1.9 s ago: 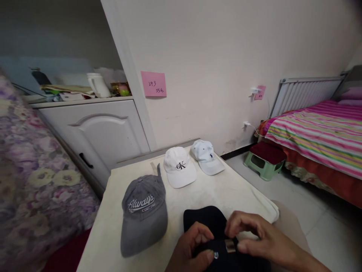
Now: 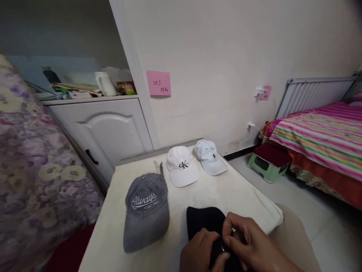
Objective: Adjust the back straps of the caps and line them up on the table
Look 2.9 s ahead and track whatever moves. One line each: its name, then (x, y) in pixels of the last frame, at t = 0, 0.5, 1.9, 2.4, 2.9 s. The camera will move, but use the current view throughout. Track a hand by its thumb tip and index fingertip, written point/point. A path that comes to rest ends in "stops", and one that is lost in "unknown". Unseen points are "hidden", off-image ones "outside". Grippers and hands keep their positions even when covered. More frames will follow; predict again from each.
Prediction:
left hand: (224, 255)/(220, 245) (226, 254)/(221, 245) (232, 271)/(227, 249) (219, 257)/(213, 262) (230, 255)/(219, 271)
right hand: (222, 237)/(225, 241) (225, 240)/(228, 243) (230, 258)/(231, 244) (234, 253)/(229, 246) (233, 268)/(233, 263)

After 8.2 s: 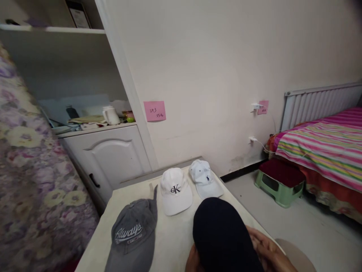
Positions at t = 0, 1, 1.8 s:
dark navy baseball cap: (225, 240) (238, 224) (240, 228)
right hand: (252, 241)/(239, 226) (252, 212)/(245, 210) (260, 221)/(254, 218)

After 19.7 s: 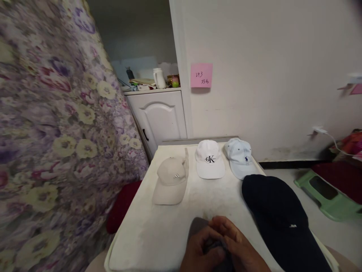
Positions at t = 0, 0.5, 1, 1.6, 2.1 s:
gray Always baseball cap: (212, 246) (216, 244) (217, 244) (219, 245) (220, 247)
left hand: (227, 252)/(226, 247) (230, 260)/(229, 255) (229, 245)/(225, 252) (224, 247)/(222, 252) (229, 248)/(225, 254)
right hand: (224, 241)/(214, 224) (230, 231)/(225, 236) (235, 228)/(232, 235) (230, 234)/(229, 240) (224, 235)/(231, 242)

